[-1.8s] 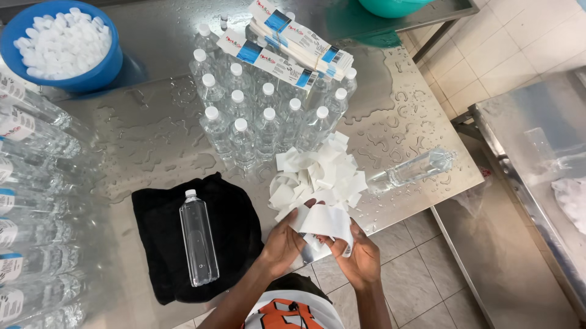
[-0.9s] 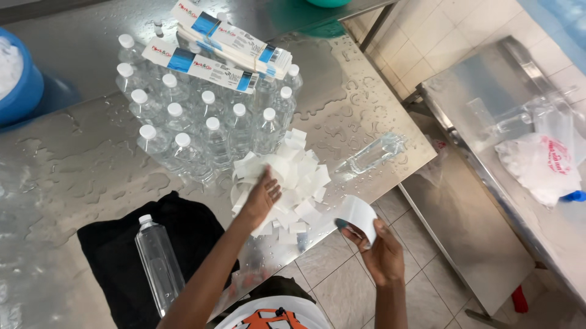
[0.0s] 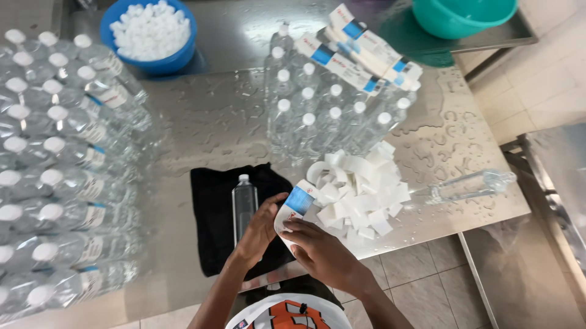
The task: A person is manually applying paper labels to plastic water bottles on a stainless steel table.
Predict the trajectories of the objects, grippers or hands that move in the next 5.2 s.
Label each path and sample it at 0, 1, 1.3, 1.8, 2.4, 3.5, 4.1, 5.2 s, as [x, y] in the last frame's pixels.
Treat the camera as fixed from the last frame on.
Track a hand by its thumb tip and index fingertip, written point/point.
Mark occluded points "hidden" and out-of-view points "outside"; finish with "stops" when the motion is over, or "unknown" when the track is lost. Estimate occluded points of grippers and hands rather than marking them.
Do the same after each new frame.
clear plastic water bottle: [244, 210] [244, 210] [244, 210] [244, 210] [244, 210] [237, 197] [239, 202] [235, 206]
blue and white bottle label: [294, 208] [223, 231] [235, 220] [240, 196] [241, 194] [225, 188] [225, 208] [226, 211]
left hand: [274, 206]/[289, 195] [221, 227]/[226, 225] [216, 217]/[220, 216] [224, 199]/[225, 202] [226, 197]/[226, 202] [222, 181]/[223, 183] [229, 207]/[228, 195] [252, 218]/[223, 211]
right hand: [293, 248]/[279, 233] [263, 251]/[237, 250] [260, 215]/[267, 212] [261, 193]/[267, 194] [262, 193]/[269, 194] [253, 176]/[252, 181] [265, 187]/[271, 177] [260, 187]/[237, 178]

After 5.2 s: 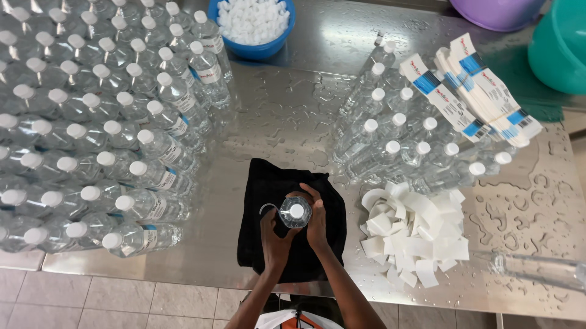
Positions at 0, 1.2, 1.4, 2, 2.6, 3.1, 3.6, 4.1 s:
clear plastic water bottle: [295, 212] [297, 212] [297, 212] [299, 214] [228, 131] [220, 97] [210, 98] [210, 98]
blue and white bottle label: [290, 218] [293, 220] [292, 220] [291, 218] [224, 135] [219, 99] [212, 99] [212, 99]
left hand: [301, 226]/[275, 209] [283, 224]/[283, 193] [280, 219]/[290, 191] [279, 206]/[305, 194] [216, 260]/[231, 248] [218, 261]/[227, 246] [268, 210]/[274, 225] [365, 152]/[363, 112]
right hand: [324, 201]/[301, 184] [273, 229]/[298, 201] [274, 227]/[299, 200] [281, 221]/[305, 198] [222, 148]/[243, 121] [219, 120]/[238, 94] [350, 146]/[352, 131] [481, 137]/[470, 131]

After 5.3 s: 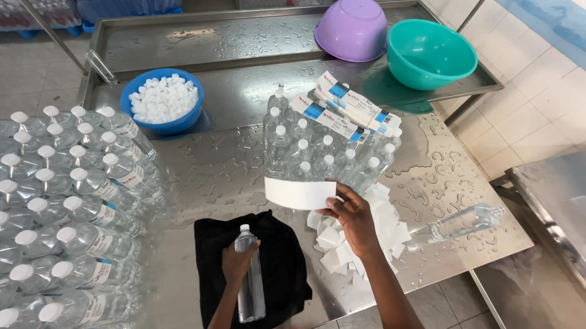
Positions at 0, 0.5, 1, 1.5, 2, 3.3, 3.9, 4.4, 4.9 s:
blue and white bottle label: [300, 194] [277, 248] [278, 260] [308, 276] [336, 269] [342, 262] [321, 276] [325, 275] [334, 273]
left hand: [259, 241]/[247, 245] [268, 247]/[264, 221] [277, 254]/[273, 246] [316, 261]/[315, 251] [340, 261]/[341, 250] [345, 267]/[339, 253] [313, 276]/[318, 273] [272, 255]/[280, 257] [270, 250]/[315, 249]
right hand: [330, 201]/[325, 185] [291, 241]/[288, 224] [283, 263]/[281, 249] [327, 259]/[323, 255] [349, 257]/[350, 259] [341, 257]/[340, 262] [320, 274]/[332, 291] [348, 280]/[350, 272] [356, 275]/[347, 267]

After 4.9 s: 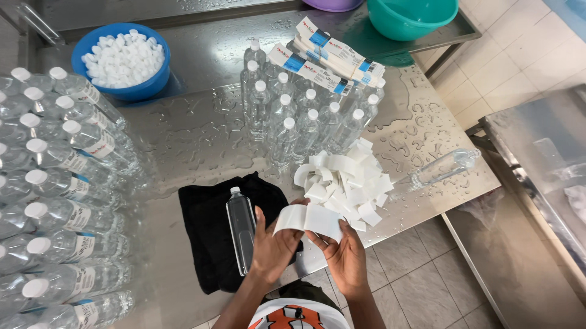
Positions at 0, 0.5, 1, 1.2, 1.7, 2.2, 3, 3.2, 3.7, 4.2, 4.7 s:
blue and white bottle label: [322, 222] [330, 209] [340, 206] [350, 211] [353, 207] [377, 205] [388, 197] [387, 196] [428, 195] [292, 188] [250, 217]
white label backing strip: [290, 218] [311, 211] [290, 199] [294, 197] [307, 202] [316, 194] [346, 188] [337, 182] [353, 170] hidden hidden
left hand: [258, 206]/[302, 202] [289, 213]/[317, 208] [294, 194]/[297, 191] [299, 192]/[299, 189] [307, 199]/[305, 195] [304, 188]/[304, 192] [349, 192]/[353, 199] [340, 186]/[340, 198] [370, 188]/[363, 180] [287, 208]/[286, 192] [234, 218]/[240, 209]
right hand: [343, 221]/[334, 216] [346, 211]/[325, 207] [379, 208]/[334, 213] [394, 225]/[332, 210] [352, 209]/[350, 209] [388, 212]/[383, 212] [403, 200]/[395, 197] [407, 203]/[401, 204] [420, 195]/[414, 200] [291, 222]/[285, 195] [285, 226]/[288, 212]

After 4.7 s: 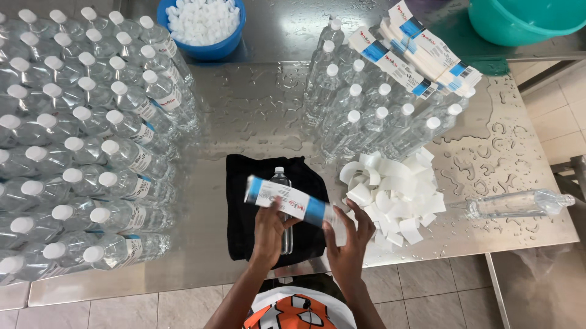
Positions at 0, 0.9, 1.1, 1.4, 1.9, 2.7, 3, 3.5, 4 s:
clear plastic water bottle: [282, 210] [282, 210] [282, 210] [282, 210] [282, 210] [282, 210] [277, 210] [279, 179] [275, 187]
blue and white bottle label: [293, 203] [281, 211] [275, 203] [278, 192] [279, 187] [282, 190] [279, 190] [281, 181] [271, 193]
left hand: [278, 199]/[285, 191] [268, 223]/[282, 223] [260, 206]/[262, 207] [261, 195]/[255, 192] [259, 191]/[252, 188] [264, 198]/[267, 199] [266, 200]/[267, 198] [266, 173]/[270, 166] [261, 191]/[265, 181]
right hand: [327, 223]/[334, 209] [299, 205]/[295, 225] [302, 205]/[296, 210] [298, 189]/[298, 192] [302, 184]/[301, 189] [299, 186]/[299, 190] [290, 186]/[289, 192] [302, 165]/[296, 166] [299, 182]/[306, 176]

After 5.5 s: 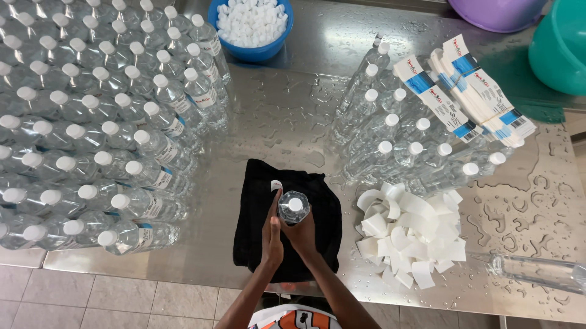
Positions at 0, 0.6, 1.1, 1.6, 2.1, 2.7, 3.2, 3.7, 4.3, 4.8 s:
clear plastic water bottle: [294, 207] [293, 211] [248, 168] [199, 123] stops
clear plastic water bottle: [367, 164] [367, 164] [367, 164] [367, 164] [367, 164] [367, 164] [342, 150] [293, 208] [297, 232] [281, 271]
blue and white bottle label: [289, 213] [289, 216] [247, 172] [201, 125] stops
blue and white bottle label: hidden hidden hidden hidden hidden [430, 94] [430, 96] [451, 97] [389, 197] [324, 241]
left hand: [274, 216]/[278, 191] [276, 195]/[302, 193] [212, 215]/[224, 192] [204, 237]/[212, 222] [313, 227]/[328, 195] [374, 175]/[351, 137] [358, 166]/[337, 144] [301, 194]/[296, 193] [309, 207]/[292, 178] [318, 239]/[325, 223]
right hand: [275, 217]/[301, 196] [277, 222]/[295, 200] [248, 184]/[257, 171] [203, 159]/[225, 130] [338, 192]/[322, 168] [460, 149]/[451, 134] [456, 140]/[460, 135] [502, 130]/[502, 121] [420, 195]/[428, 176] [360, 236]/[361, 220]

